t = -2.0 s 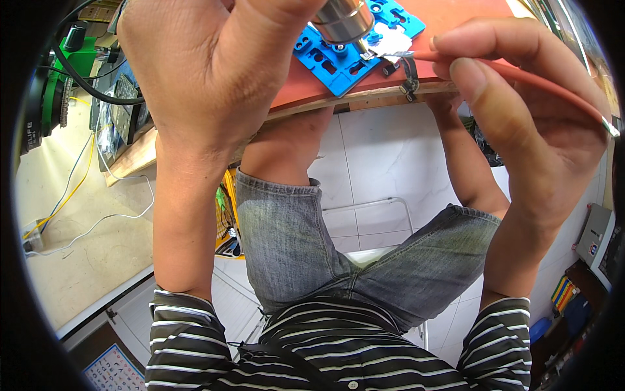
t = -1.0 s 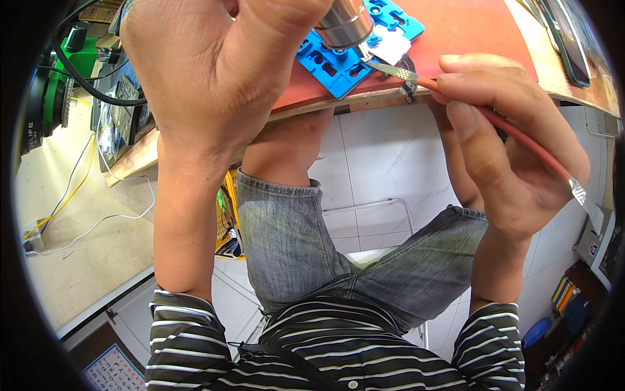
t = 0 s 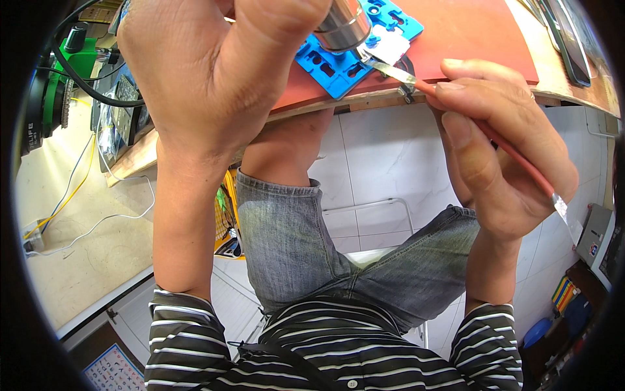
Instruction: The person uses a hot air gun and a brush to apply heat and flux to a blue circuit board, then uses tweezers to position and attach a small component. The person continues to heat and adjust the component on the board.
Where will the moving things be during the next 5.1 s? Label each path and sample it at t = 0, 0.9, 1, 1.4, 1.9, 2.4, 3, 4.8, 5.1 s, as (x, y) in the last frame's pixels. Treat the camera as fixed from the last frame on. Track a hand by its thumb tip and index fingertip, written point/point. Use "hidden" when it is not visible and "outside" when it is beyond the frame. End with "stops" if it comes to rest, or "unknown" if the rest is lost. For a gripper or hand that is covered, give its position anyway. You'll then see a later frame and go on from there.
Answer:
red-handled double-ended metal scraper tool: (488, 131) (486, 133) (485, 133) (485, 133) (483, 135) (481, 136) stops
right hand: (448, 117)/(444, 90) (446, 120)/(440, 89) (446, 120)/(440, 89) (447, 121)/(442, 88) (445, 121)/(438, 90) (444, 125)/(439, 90) (443, 124)/(439, 91) (444, 130)/(438, 100) (439, 129)/(439, 94)

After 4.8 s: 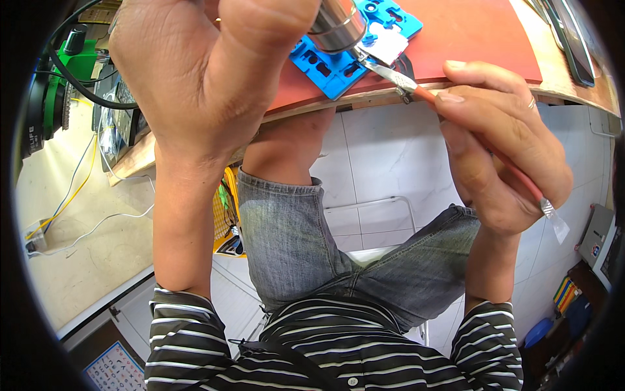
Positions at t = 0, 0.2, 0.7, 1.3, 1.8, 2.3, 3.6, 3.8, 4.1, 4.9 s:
right hand: (447, 128)/(441, 97) (442, 127)/(442, 91) (437, 129)/(442, 90) (438, 127)/(442, 90) (454, 129)/(458, 90) (452, 128)/(452, 89) stops

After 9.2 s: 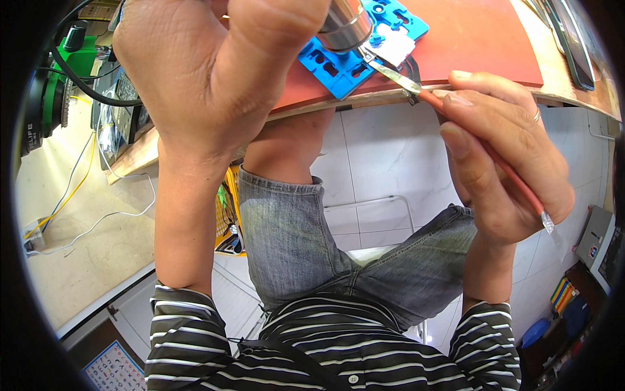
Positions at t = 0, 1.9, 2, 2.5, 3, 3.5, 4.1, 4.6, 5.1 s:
black hot air gun with metal nozzle: (341, 17) (316, 10) (312, 4) outside (108, 48) (100, 69) (77, 89) (106, 33) (99, 33)
red-handled double-ended metal scraper tool: (483, 143) (485, 156) (497, 156) (397, 170) (381, 139) (439, 118) outside (547, 239) (536, 178)
blue fixture board with foil-covered component: (359, 52) (359, 52) (359, 52) (359, 52) (350, 64) (380, 58) (341, 49) (351, 67) (351, 67)
left hand: outside outside outside outside (154, 28)/(214, 24) (133, 67)/(221, 32) (92, 80)/(138, 37) (101, 33)/outside (108, 31)/(189, 2)
right hand: (445, 132)/(451, 96) (458, 138)/(458, 107) (488, 151)/(470, 122) (354, 159)/(341, 137) (330, 111)/(315, 110) (379, 95)/(373, 120) (391, 4)/(412, 12) (518, 386)/(524, 274) (578, 165)/(544, 182)

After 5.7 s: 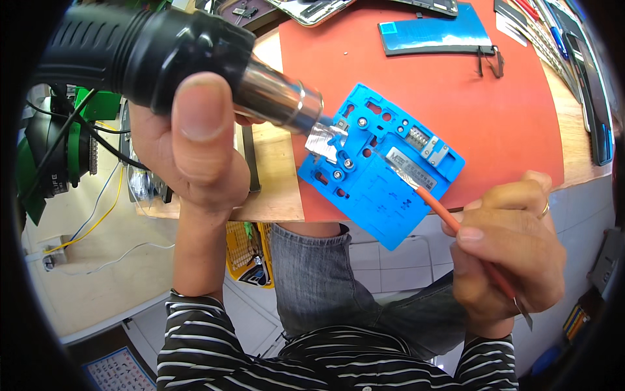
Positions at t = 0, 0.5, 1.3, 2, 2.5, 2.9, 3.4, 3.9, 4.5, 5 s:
black hot air gun with metal nozzle: (161, 59) (175, 52) (175, 52) (175, 54) (181, 55) (185, 57) (185, 58) (187, 59) (184, 63) (178, 67)
red-handled double-ended metal scraper tool: (455, 227) (444, 206) (438, 198) (434, 195) (434, 195) (435, 194) (434, 191) (434, 191) (433, 196) (435, 197)
left hand: (153, 91)/(202, 39) (159, 88)/(209, 30) (142, 88)/(193, 42) (139, 95)/(186, 45) (146, 95)/(191, 44) (152, 104)/(196, 48) (155, 106)/(197, 48) (139, 108)/(202, 46) (150, 113)/(204, 47) (211, 92)/(217, 37)
right hand: (448, 241)/(470, 240) (438, 209)/(438, 209) (434, 204)/(437, 205) (433, 202)/(439, 201) (431, 205)/(435, 202) (434, 201)/(432, 202) (435, 202)/(431, 195) (436, 203)/(436, 195) stops

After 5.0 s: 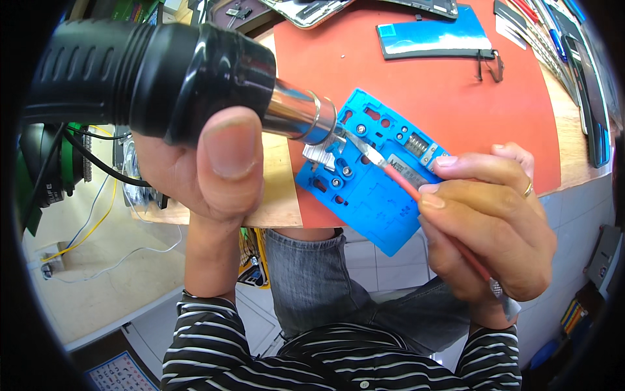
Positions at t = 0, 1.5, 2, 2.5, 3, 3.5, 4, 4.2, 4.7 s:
black hot air gun with metal nozzle: (168, 82) (157, 113) (158, 110) (160, 111) (160, 108) (153, 113) (152, 110) (153, 104) (132, 123)
red-handled double-ended metal scraper tool: (428, 205) (426, 212) (426, 212) (424, 212) (424, 214) (421, 215) (425, 216) (428, 213) (446, 233)
left hand: (201, 120)/(208, 45) (207, 172)/(193, 59) (213, 176)/(189, 53) (212, 178)/(192, 55) (212, 174)/(191, 49) (191, 170)/(185, 60) (186, 166)/(192, 60) (188, 165)/(192, 53) (191, 182)/(185, 66)
right hand: (425, 212)/(431, 206) (431, 223)/(435, 214) (434, 224)/(433, 215) (437, 229)/(434, 218) (432, 228)/(435, 219) (432, 233)/(433, 223) (436, 240)/(435, 224) (438, 244)/(437, 223) (441, 247)/(449, 231)

